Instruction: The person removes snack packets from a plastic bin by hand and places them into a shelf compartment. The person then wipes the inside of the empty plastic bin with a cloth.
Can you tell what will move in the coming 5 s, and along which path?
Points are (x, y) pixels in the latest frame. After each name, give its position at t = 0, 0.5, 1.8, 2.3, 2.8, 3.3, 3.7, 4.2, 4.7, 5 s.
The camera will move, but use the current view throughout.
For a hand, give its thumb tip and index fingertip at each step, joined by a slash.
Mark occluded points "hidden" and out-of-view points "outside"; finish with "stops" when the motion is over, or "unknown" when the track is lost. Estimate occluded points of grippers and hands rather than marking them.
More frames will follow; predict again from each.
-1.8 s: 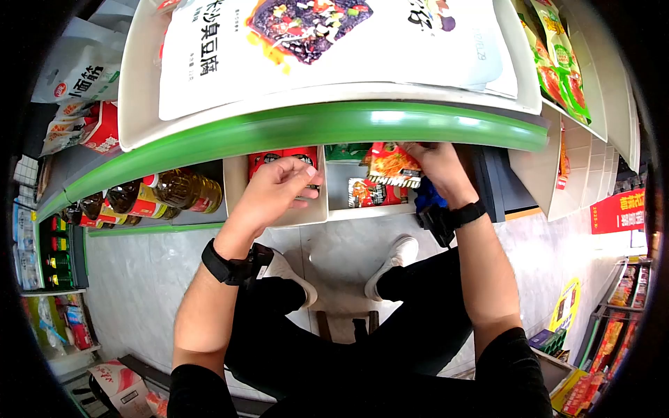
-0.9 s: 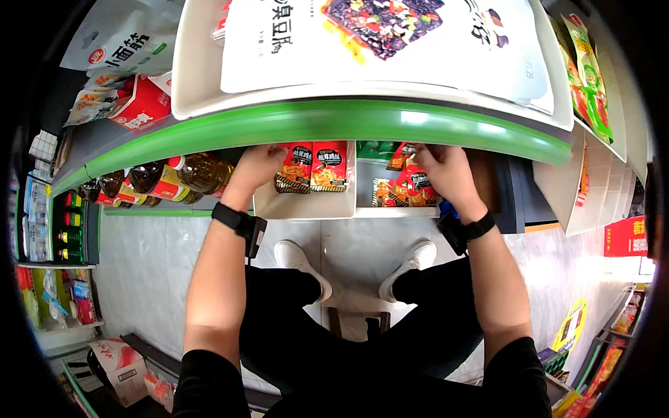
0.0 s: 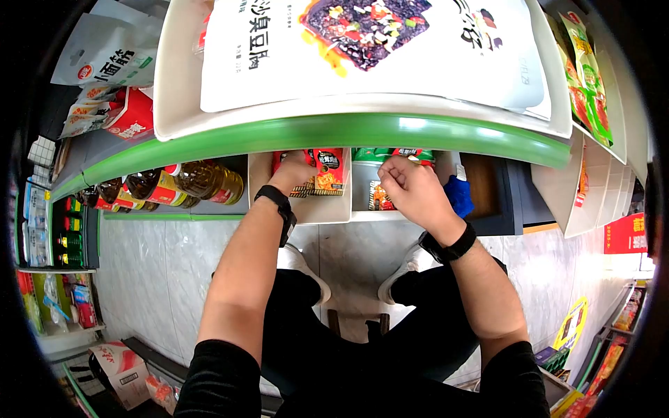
red snack packet with striped edge: (328, 170) (328, 170) (327, 171) (341, 174) (360, 173) (351, 193) (365, 192) (382, 190) stops
red snack packet with striped edge: hidden hidden hidden hidden (353, 210) (338, 213) (322, 185) (287, 194) (313, 205) (312, 204)
left hand: (316, 169)/(308, 154) (301, 151)/(296, 133) (323, 167)/(316, 163) (326, 164)/(326, 157) (336, 160)/(339, 157) (319, 170)/(333, 159) (305, 147)/(311, 136) (308, 151)/(313, 160) (325, 167)/(329, 189) (322, 164)/(331, 184)
right hand: (386, 177)/(386, 175) (388, 179)/(389, 178) (384, 180)/(387, 181) (360, 166)/(367, 153) (369, 159)/(361, 153) (367, 197)/(352, 177) (377, 202)/(365, 189) (394, 192)/(381, 175) (398, 196)/(380, 174) (396, 189)/(381, 173)

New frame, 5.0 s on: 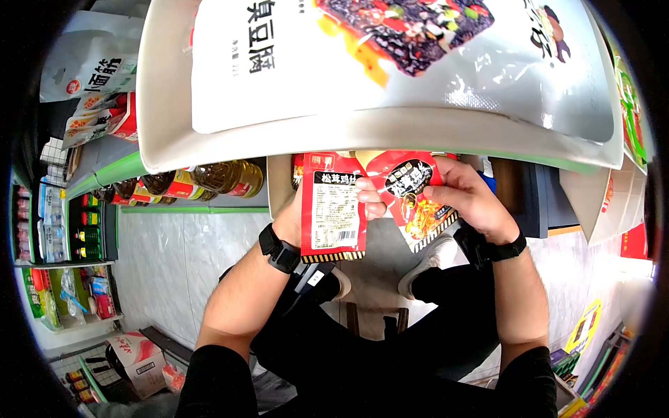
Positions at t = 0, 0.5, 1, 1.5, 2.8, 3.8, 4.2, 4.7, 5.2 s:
red snack packet with striped edge: (410, 192) (412, 192) (447, 197) (425, 201) (374, 194) (426, 161) stops
red snack packet with striped edge: (333, 206) (331, 207) (329, 213) (330, 215) (375, 212) hidden hidden hidden hidden
left hand: (344, 162)/(354, 186) (346, 163)/(350, 187) (342, 168)/(364, 186) (355, 169)/(340, 183) (349, 147)/(344, 139) (310, 154)/(308, 149) (322, 160)/(309, 154) (318, 134)/(310, 119) (334, 147)/(330, 145)
right hand: (423, 191)/(407, 173) (425, 188)/(409, 167) (443, 174)/(428, 176) (429, 165)/(421, 162) (382, 194)/(380, 191) (443, 155)/(444, 147) (436, 164)/(435, 158) stops

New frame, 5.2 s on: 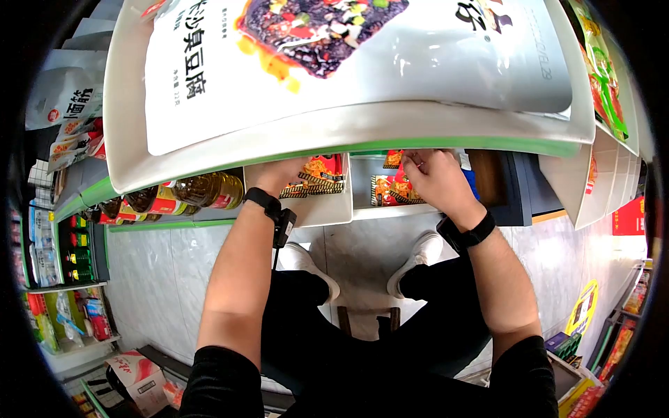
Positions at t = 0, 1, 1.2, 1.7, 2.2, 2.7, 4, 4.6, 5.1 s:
red snack packets with striped edge: (322, 169) (326, 168) (332, 170) (353, 174) (360, 175) (350, 184) (352, 200) (350, 189) (350, 192)
left hand: (309, 153)/(306, 151) (308, 156)/(308, 148) (314, 159)/(315, 159) (331, 175)/(341, 160) (325, 165)/(319, 151) (344, 183)/(356, 166) (348, 201)/(358, 175) (360, 182)/(364, 168) (351, 177)/(360, 166)
right hand: (408, 162)/(409, 158) (385, 164)/(386, 170) (358, 170)/(361, 172) (369, 160)/(362, 163) (374, 162)/(370, 163) (344, 227)/(356, 202) (376, 188)/(388, 186) (360, 192)/(383, 167) (358, 207)/(384, 178)

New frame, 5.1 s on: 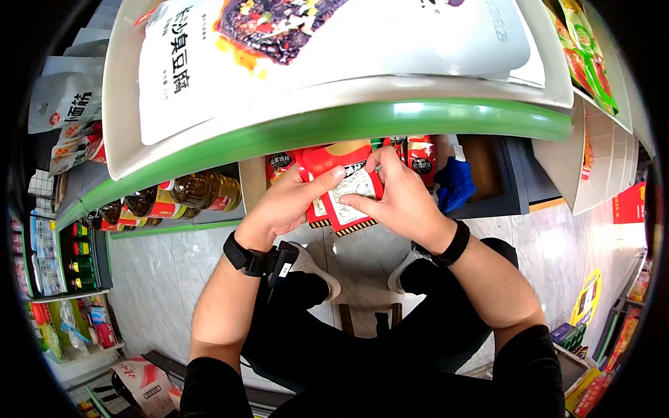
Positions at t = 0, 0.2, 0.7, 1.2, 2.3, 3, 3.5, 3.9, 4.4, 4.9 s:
red snack packets with striped edge: (341, 185) (342, 184) (343, 184) (357, 170) (352, 178) (346, 182) (346, 183) (346, 185) (388, 160) (394, 151)
left hand: (339, 169)/(349, 159) (339, 169)/(349, 161) (359, 194)/(367, 181) (365, 210)/(369, 170) (345, 169)/(345, 149) (337, 161)/(347, 154) (321, 143)/(341, 156) (334, 158)/(344, 157) (328, 156)/(337, 159) (284, 153)/(286, 153)
right hand: (348, 200)/(373, 169) (347, 200)/(375, 171) (354, 185)/(377, 160) (344, 195)/(369, 160) (356, 173)/(347, 164) (352, 180)/(345, 166) (354, 179)/(345, 167) (353, 181)/(345, 168) (398, 133)/(396, 123) (431, 126)/(434, 117)

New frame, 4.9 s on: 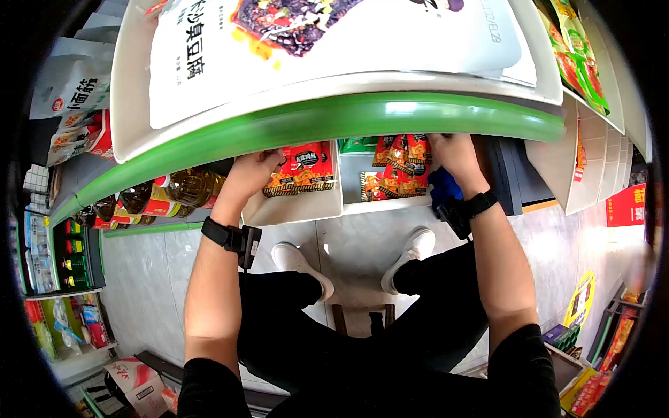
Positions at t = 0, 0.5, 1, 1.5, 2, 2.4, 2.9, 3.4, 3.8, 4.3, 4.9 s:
red snack packets with striped edge: (310, 166) (310, 166) (310, 166) (310, 166) (311, 167) (315, 171) (316, 169) (320, 162) (349, 170) (349, 170) (358, 178)
left hand: (281, 152)/(283, 152) (286, 164)/(276, 150) (299, 170)/(294, 173) (296, 166)/(287, 164) (284, 136)/(278, 131) (308, 175)/(299, 169) (307, 165)/(303, 161) (300, 148)/(298, 140) (327, 162)/(319, 156) (345, 157)/(341, 149) (339, 159)/(348, 149)
right hand: (427, 127)/(430, 119) (399, 146)/(400, 135) (403, 144)/(405, 136) (400, 144)/(402, 137) (401, 146)/(403, 136) (398, 146)/(400, 141) (397, 149)/(399, 148) (362, 145)/(361, 157) (358, 163)/(355, 158) (346, 205)/(350, 181) (373, 150)/(371, 136)

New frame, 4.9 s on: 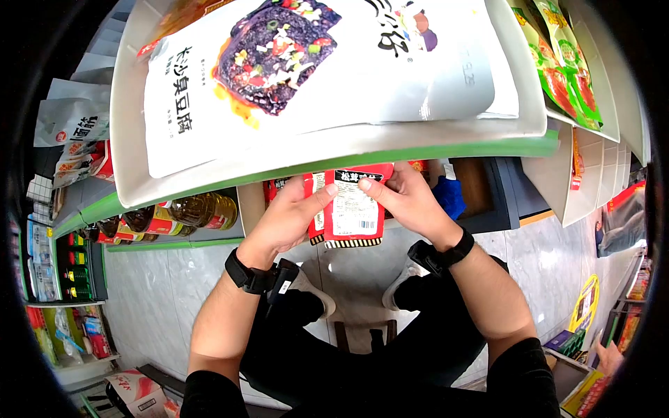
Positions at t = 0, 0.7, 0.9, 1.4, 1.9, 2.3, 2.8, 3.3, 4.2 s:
left hand: (333, 185)/(342, 174) (348, 194)/(349, 179) (347, 196)/(347, 179) (346, 199)/(348, 183) (350, 202)/(349, 179) (345, 188)/(346, 174) (332, 178)/(338, 171) (361, 207)/(358, 181) (365, 215)/(355, 173)
right hand: (365, 176)/(364, 160) (361, 187)/(352, 172) (361, 188)/(352, 173) (369, 178)/(354, 169) (374, 167)/(356, 178) (363, 179)/(359, 168) (376, 165)/(374, 160) (363, 175)/(368, 175) (360, 193)/(364, 177)

